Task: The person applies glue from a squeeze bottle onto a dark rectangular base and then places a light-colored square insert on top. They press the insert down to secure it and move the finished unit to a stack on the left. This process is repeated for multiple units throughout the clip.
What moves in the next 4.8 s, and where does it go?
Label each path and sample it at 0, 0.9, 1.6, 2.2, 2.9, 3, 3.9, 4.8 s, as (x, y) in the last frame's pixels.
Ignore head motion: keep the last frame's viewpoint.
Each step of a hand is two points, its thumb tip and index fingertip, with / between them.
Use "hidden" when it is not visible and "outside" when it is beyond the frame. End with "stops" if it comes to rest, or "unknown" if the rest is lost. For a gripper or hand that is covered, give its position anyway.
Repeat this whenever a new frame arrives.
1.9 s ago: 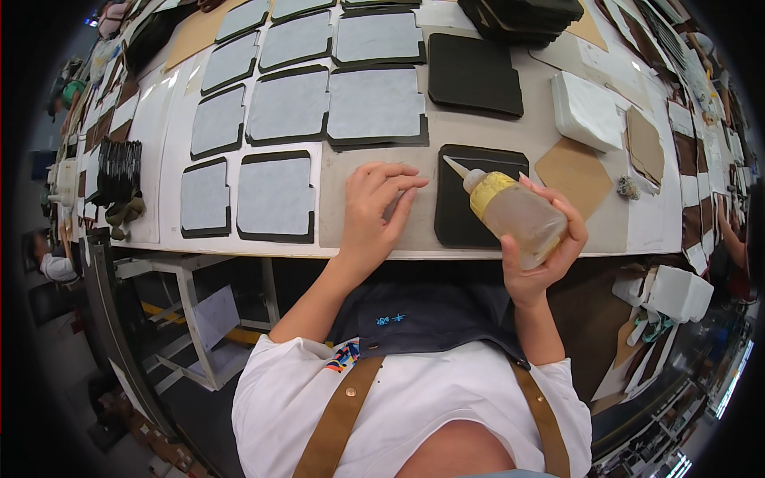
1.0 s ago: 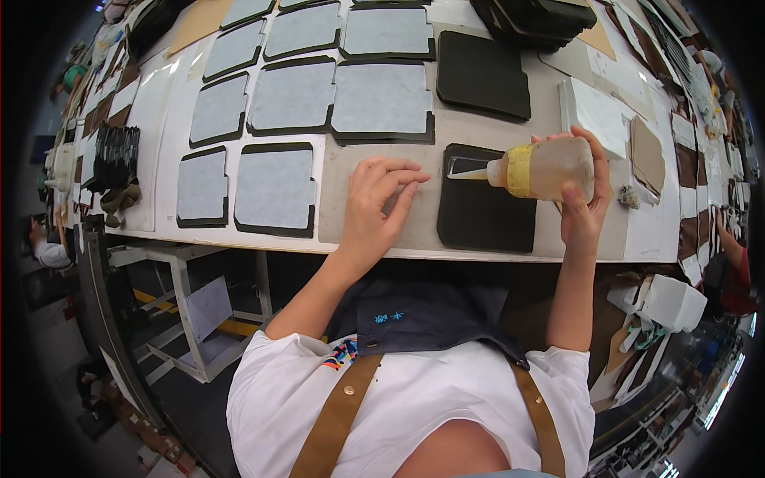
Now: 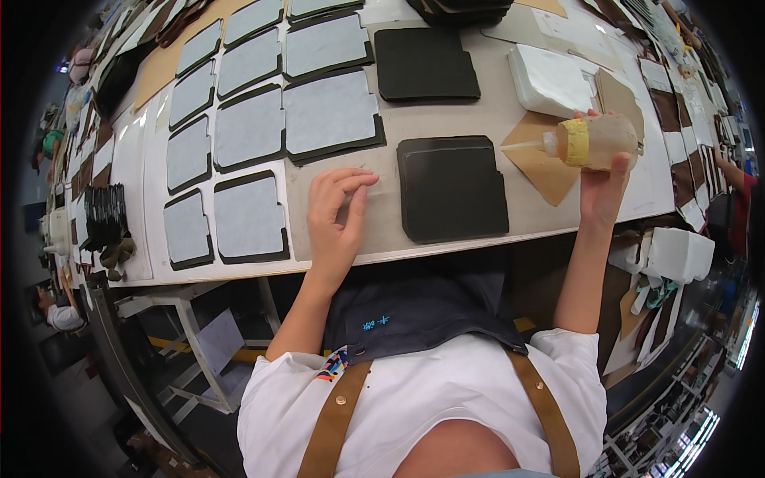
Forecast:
glue squeeze bottle with yellow tape: (588, 142) (578, 161) (587, 187) (582, 193) (578, 270) (569, 282) (497, 291) (601, 189)
right hand: (630, 155)/(608, 113) (605, 183)/(600, 120) (609, 215)/(610, 144) (608, 222)/(604, 148) (589, 296)/(611, 252) (571, 309)/(608, 271) (472, 334)/(550, 284) (589, 134)/(599, 114)

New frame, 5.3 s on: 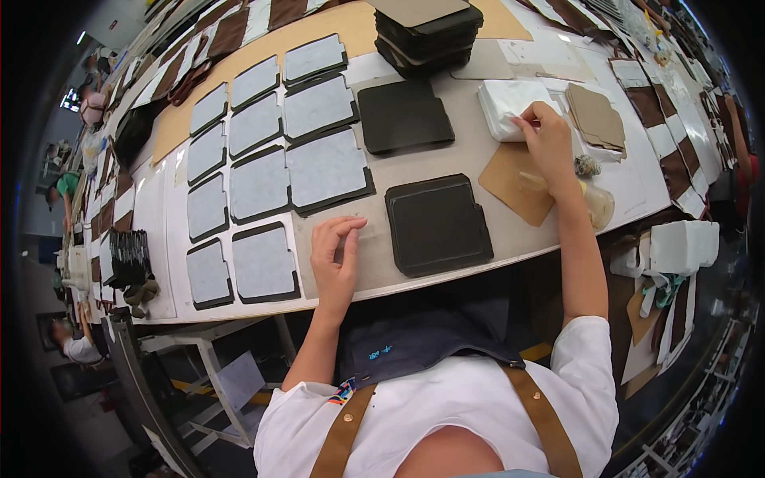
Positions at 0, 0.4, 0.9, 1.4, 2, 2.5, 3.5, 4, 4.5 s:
thin white insert sheet: (520, 105) (528, 100) (447, 189) (432, 244) (449, 231) (442, 224) stops
left hand: (355, 232)/(361, 225) (354, 232)/(360, 224) (406, 250)/(417, 180) (390, 235)/(418, 227) (417, 247)/(396, 197) (414, 244)/(408, 216) stops
right hand: (517, 118)/(523, 119) (556, 100)/(554, 102) (455, 238)/(458, 232) (473, 225)/(475, 197) (483, 216)/(487, 214) (471, 209)/(481, 202) (472, 209)/(469, 198) stops

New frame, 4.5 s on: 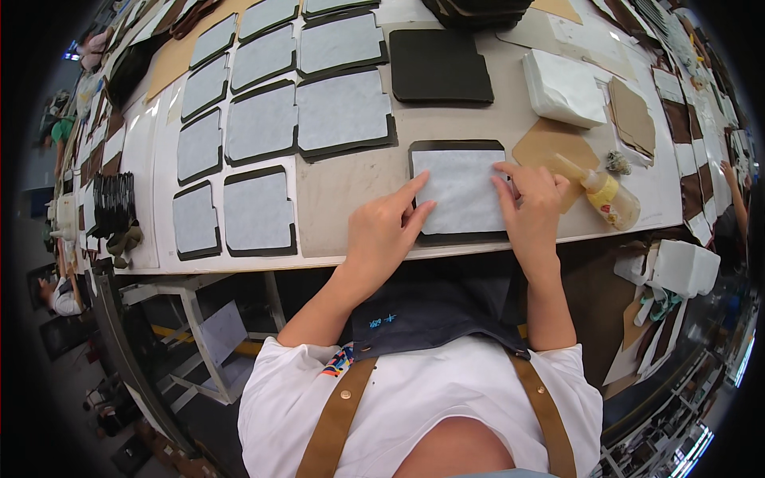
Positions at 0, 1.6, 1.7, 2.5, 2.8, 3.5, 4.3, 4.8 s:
dark notched rectangular base: (460, 191) (460, 191) (460, 191) (460, 191) (460, 191) (460, 191) (453, 209) (341, 103)
thin white insert sheet: (460, 191) (460, 190) (460, 190) (460, 190) (460, 190) (460, 190) (452, 207) (340, 99)
left hand: (427, 206)/(426, 176) (430, 207)/(441, 172) (425, 207)/(432, 173) (443, 284)/(462, 225) (420, 278)/(434, 233) (434, 266)/(444, 236) (405, 201)/(403, 196) (302, 110)/(298, 103)
right hand: (498, 182)/(500, 170) (501, 192)/(488, 152) (522, 186)/(515, 144) (512, 245)/(502, 216) (505, 252)/(495, 227) (480, 240)/(487, 233) (470, 258)/(474, 251) (590, 212)/(594, 202)

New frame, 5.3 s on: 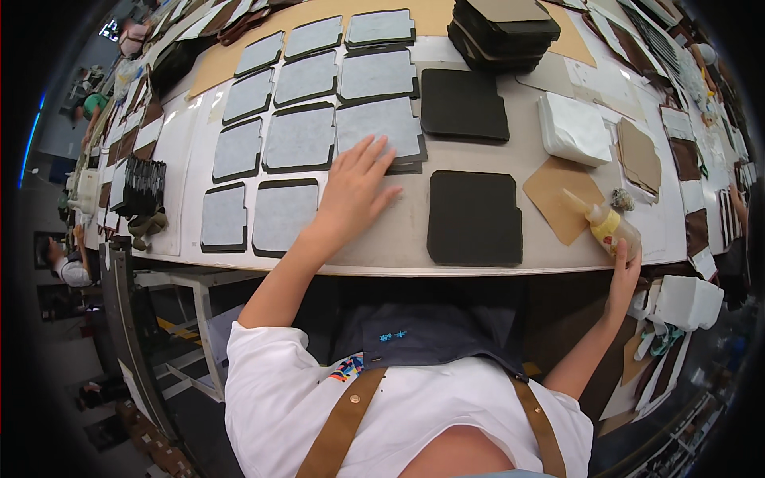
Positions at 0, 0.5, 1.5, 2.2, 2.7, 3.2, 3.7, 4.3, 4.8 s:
glue squeeze bottle with yellow tape: (613, 231) (634, 233) (626, 233) (584, 229) (592, 218) (581, 221) (577, 227) (559, 230) (522, 225)
left hand: (393, 185)/(393, 148) (396, 165)/(400, 153) (411, 210)/(398, 162) (446, 263)/(439, 205) (447, 264)/(436, 203) (446, 264)/(435, 205) (444, 268)/(439, 213) (445, 269)/(441, 215) (443, 264)/(438, 221)
right hand: (624, 238)/(627, 232) (657, 253)/(648, 234) (639, 252)/(661, 222) (587, 238)/(612, 220) (611, 229)/(614, 214) (586, 230)/(609, 213) (576, 236)/(609, 221) (547, 245)/(594, 221) (505, 249)/(562, 211)

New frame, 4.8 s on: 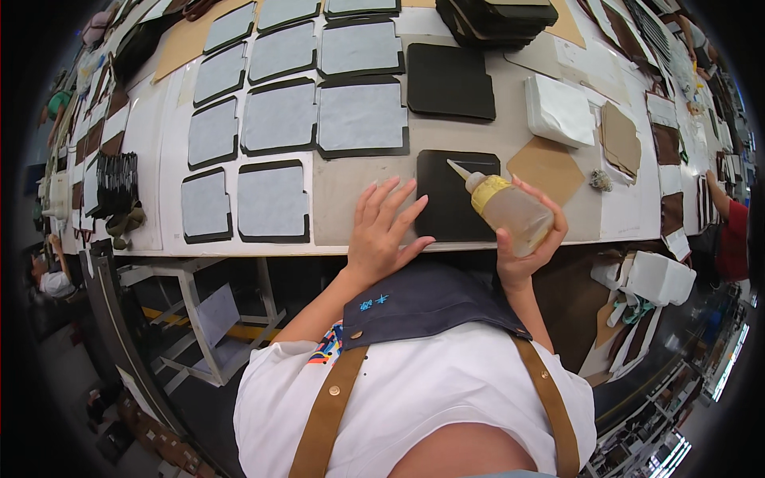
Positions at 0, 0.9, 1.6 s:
glue squeeze bottle with yellow tape: (509, 212) (503, 162) (495, 197)
left hand: (428, 238)/(424, 199) (406, 226)/(412, 213) (386, 226)/(405, 212)
right hand: (491, 230)/(545, 196) (514, 177)/(533, 126) (517, 213)/(515, 149)

